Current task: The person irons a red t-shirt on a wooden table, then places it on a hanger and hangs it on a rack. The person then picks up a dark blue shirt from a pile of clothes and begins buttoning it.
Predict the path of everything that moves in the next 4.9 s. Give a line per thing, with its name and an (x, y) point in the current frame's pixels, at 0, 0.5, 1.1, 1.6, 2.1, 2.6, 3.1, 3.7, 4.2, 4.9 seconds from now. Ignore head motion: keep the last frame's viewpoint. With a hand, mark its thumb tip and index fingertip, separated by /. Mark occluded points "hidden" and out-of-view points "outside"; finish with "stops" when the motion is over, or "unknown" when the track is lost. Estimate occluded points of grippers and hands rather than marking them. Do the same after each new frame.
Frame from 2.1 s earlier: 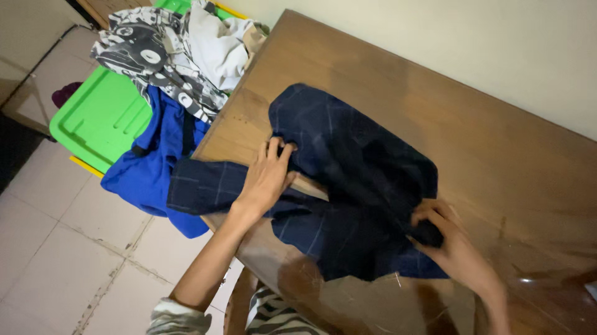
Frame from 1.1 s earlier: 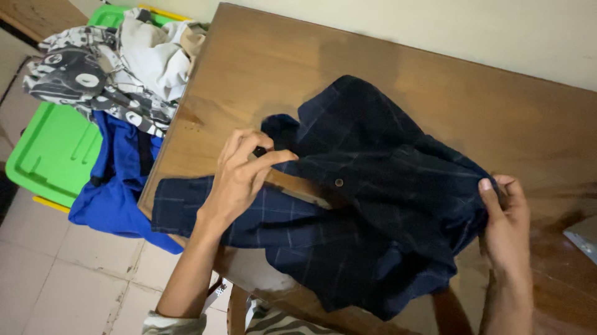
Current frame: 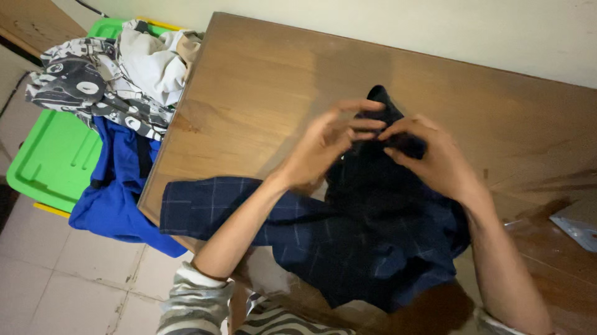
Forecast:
dark blue plaid shirt: (378, 216) (380, 206) (360, 173) (361, 161) (341, 144) (340, 111) (335, 185) (347, 194) (350, 191) (351, 205)
left hand: (355, 133)/(371, 106) (351, 154)/(350, 111) (323, 58)/(323, 60) (300, 84)/(321, 59) (316, 68)/outside outside (290, 125)/(293, 100) (340, 189)/(350, 171) (346, 181)/(342, 168) (366, 188)/(361, 189)
right hand: (388, 156)/(389, 130) (440, 151)/(443, 141) (444, 181)/(446, 121) (467, 136)/(439, 116) (481, 83)/(491, 51) outside (437, 143)/(437, 136) (377, 202)/(390, 190) (377, 189)/(383, 178) (370, 202)/(378, 195)

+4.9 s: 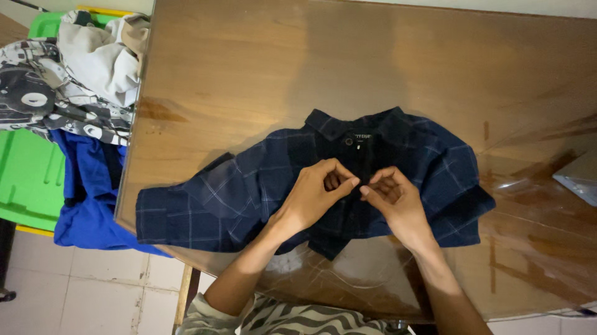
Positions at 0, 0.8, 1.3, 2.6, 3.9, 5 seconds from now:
left hand: (355, 182)/(351, 182) (350, 181)/(347, 180) (346, 181)/(347, 177) (344, 177)/(345, 170) (344, 185)/(338, 149) (340, 177)/(342, 154)
right hand: (363, 192)/(371, 184) (360, 191)/(366, 180) (355, 188)/(360, 177) (355, 185)/(354, 175) (349, 193)/(354, 180) (370, 184)/(377, 179)

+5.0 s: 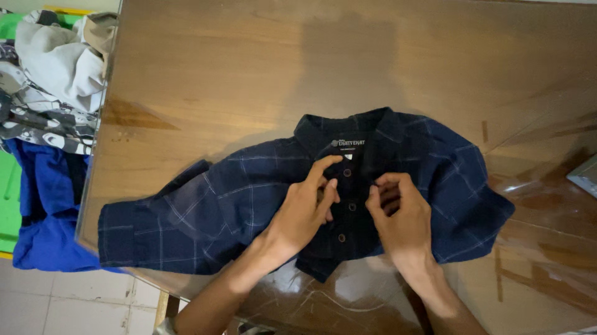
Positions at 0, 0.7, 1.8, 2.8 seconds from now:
dark blue plaid shirt: (343, 200) (345, 200) (347, 223) (348, 226)
left hand: (336, 186)/(338, 160) (342, 182)/(333, 171) (352, 199)/(349, 193) (353, 197)/(354, 191)
right hand: (369, 191)/(376, 185) (365, 193)/(374, 193) (363, 204)/(371, 201) (362, 202)/(368, 192)

